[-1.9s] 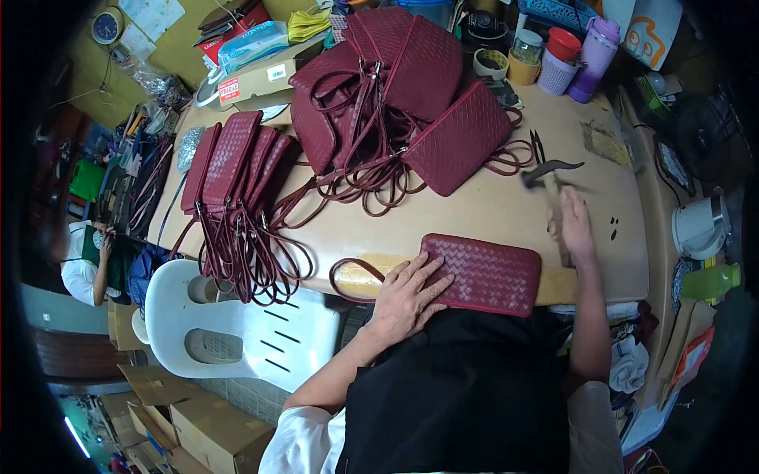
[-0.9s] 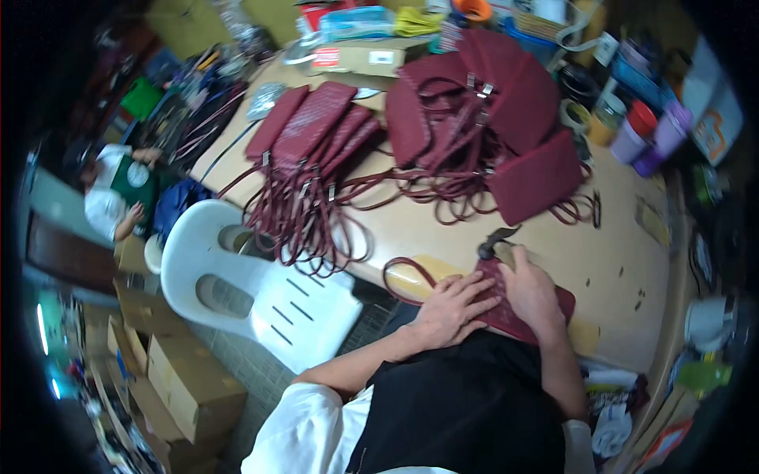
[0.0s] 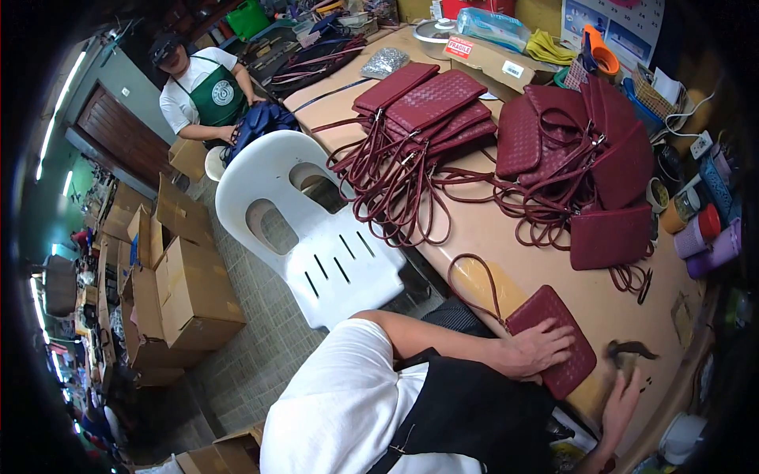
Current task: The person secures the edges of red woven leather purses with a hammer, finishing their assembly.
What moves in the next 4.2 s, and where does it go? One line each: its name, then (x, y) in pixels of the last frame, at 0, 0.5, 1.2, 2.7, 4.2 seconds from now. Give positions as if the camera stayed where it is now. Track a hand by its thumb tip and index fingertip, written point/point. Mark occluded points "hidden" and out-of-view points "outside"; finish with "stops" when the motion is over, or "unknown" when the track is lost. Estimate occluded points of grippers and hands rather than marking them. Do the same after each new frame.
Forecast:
red woven leather purse: (551, 340) (551, 340) (551, 326) (539, 359) (559, 330)
left hand: (542, 381)/(571, 358) (541, 390)/(578, 366) (552, 363)/(576, 340) (551, 315)/(542, 315) (567, 282)/(561, 281)
right hand: (616, 373)/(631, 362) (611, 373)/(624, 366) (592, 337)/(602, 335) (563, 312)/(560, 322) (574, 290)/(577, 301)

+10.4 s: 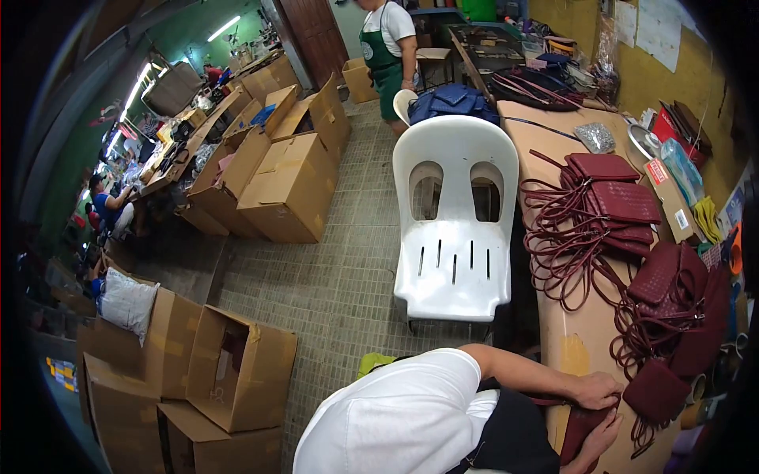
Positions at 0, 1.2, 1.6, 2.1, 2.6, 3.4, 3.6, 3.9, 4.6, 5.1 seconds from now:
red woven leather purse: (586, 429) (583, 431) (577, 432) (575, 408) (569, 416) (626, 186) (631, 199) stops
red woven leather purse: (697, 344) (697, 344) (697, 344) (697, 344) (697, 344) (697, 344) (697, 344) (700, 347) (583, 435) (576, 435)
left hand: (611, 402)/(612, 396) (613, 399)/(609, 395) (616, 398)/(613, 397) (594, 380)/(610, 359) (609, 371)/(600, 376) (613, 191)/(613, 164) (637, 222)/(643, 206) (686, 348)/(700, 329) (579, 424)/(590, 421) (595, 405)/(610, 388)
right hand: (615, 410)/(610, 418) (616, 413)/(608, 422) (615, 411)/(609, 417) (597, 432)/(620, 434) (610, 446)/(606, 445) (609, 450)/(605, 455) outside outside outside (603, 446)/(601, 452)

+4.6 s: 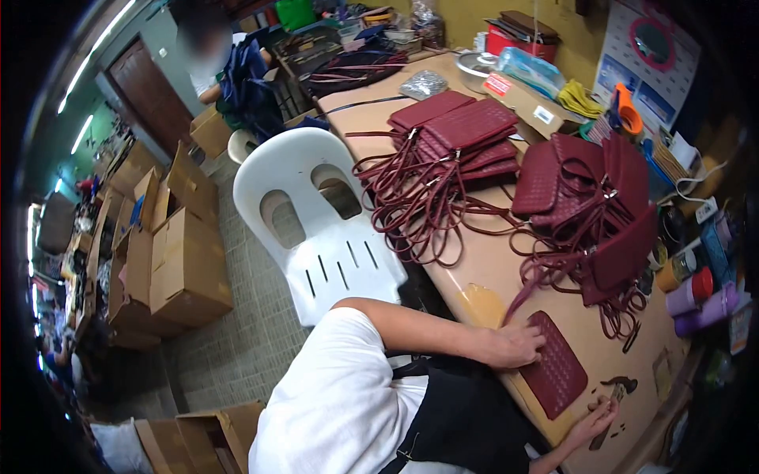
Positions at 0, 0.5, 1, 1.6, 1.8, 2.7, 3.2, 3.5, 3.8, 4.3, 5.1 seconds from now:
wooden-handled hammer: (610, 409) (610, 408) (610, 408) (610, 408) (610, 408) (591, 347) (572, 329) (591, 365) (602, 406) (597, 406) (615, 399)
red woven leather purse: (550, 364) (546, 364) (553, 362) (553, 366) (537, 369) (543, 369) (544, 371) (545, 372) (549, 372) (550, 374) (529, 369)
left hand: (531, 362)/(542, 353) (540, 335)/(546, 312) (542, 335)/(545, 314) (547, 318)/(541, 310) (543, 322)/(538, 312) (521, 380)/(544, 370) (521, 381)/(543, 371) (521, 380)/(543, 371) (523, 381)/(543, 372) (528, 377)/(549, 364) (533, 340)/(538, 323)
right hand: (607, 403)/(611, 398) (578, 365)/(581, 369) (580, 364)/(584, 368) (594, 373)/(594, 376) (589, 381)/(592, 384) (589, 351)/(594, 345) (576, 327)/(584, 326) (588, 369)/(593, 373) (602, 405)/(605, 408) (596, 406)/(600, 410) (567, 364)/(563, 371)

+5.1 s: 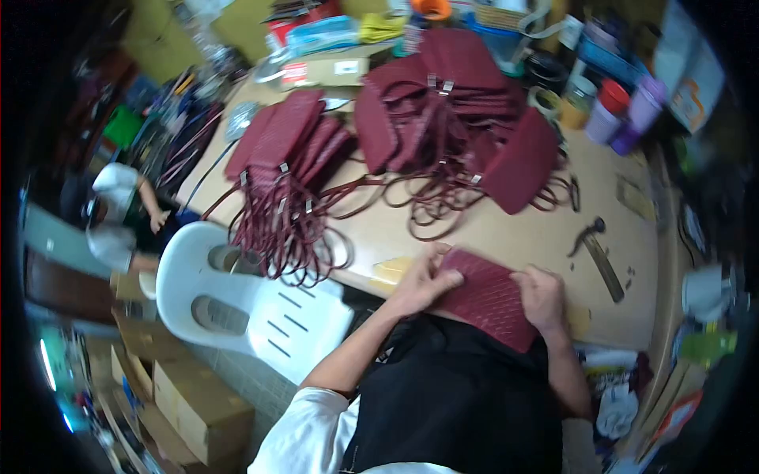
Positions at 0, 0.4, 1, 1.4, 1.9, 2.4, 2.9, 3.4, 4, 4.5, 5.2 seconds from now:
wooden-handled hammer: (600, 257) (600, 257) (600, 257) (600, 257) (600, 257) (600, 257) (594, 261) (582, 274) (553, 230) (482, 242) (565, 268)
red woven leather purse: (486, 297) (318, 145) (289, 127) stops
red woven leather purse: (519, 161) (519, 161) (519, 161) (523, 160) (504, 277) (493, 292) (487, 279) (488, 279) (502, 284) stops
left hand: (462, 277)/(455, 258) (267, 187)/(271, 170) (250, 164)/(233, 156) (474, 165)/(468, 150) (464, 297)/(469, 274) (458, 246)/(449, 249) (491, 315)/(510, 290) (491, 313)/(510, 289) (483, 319)/(500, 293) (477, 316)/(491, 291) (480, 314)/(498, 289)
right hand: (516, 272)/(519, 280) (523, 262)/(524, 263) (519, 260)/(523, 263) (520, 259)/(525, 261) (550, 269)/(555, 244) (559, 274)/(555, 281) (597, 262)/(587, 271) (584, 284)/(590, 286) (541, 238)/(537, 242) (482, 246)/(493, 244) (562, 269)/(572, 263)

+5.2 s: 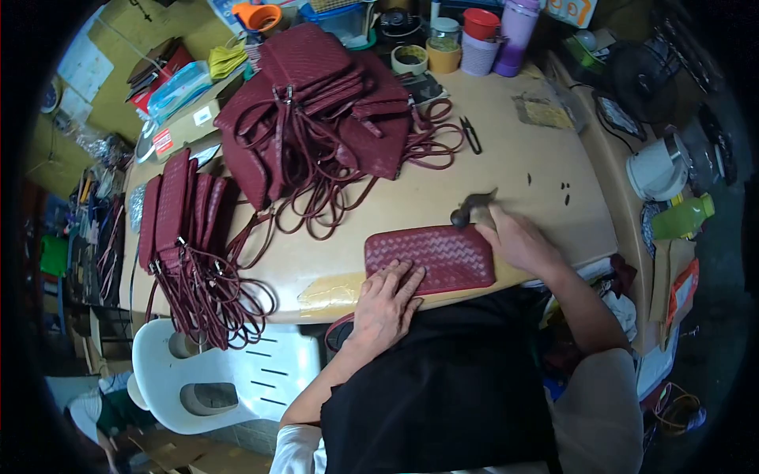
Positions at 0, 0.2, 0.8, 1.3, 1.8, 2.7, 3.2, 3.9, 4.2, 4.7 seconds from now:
wooden-handled hammer: (485, 218) (531, 212) (519, 192) (519, 191) (516, 189) (526, 195) (526, 195) (513, 217) (512, 222) (511, 227)
red woven leather purse: (429, 260) (432, 260) (429, 264) (107, 207) (150, 211) stops
red woven leather purse: (245, 169) (245, 169) (245, 169) (245, 169) (245, 169) (390, 312) (410, 291) (428, 267) stops
left hand: (417, 301)/(422, 269) (418, 302)/(424, 269) (393, 283)/(366, 267) (93, 274)/(83, 270) (204, 191)/(191, 182) (333, 300)/(341, 265) (338, 267)/(344, 277) (455, 299)/(468, 266) unknown
right hand: (482, 221)/(493, 208) (514, 227)/(525, 224) (517, 201)/(524, 176) (520, 199)/(523, 179) (519, 197)/(521, 177) (452, 275)/(425, 241) (459, 257)/(459, 253) (512, 218)/(511, 211) (510, 231)/(520, 223) (501, 232)/(505, 219)

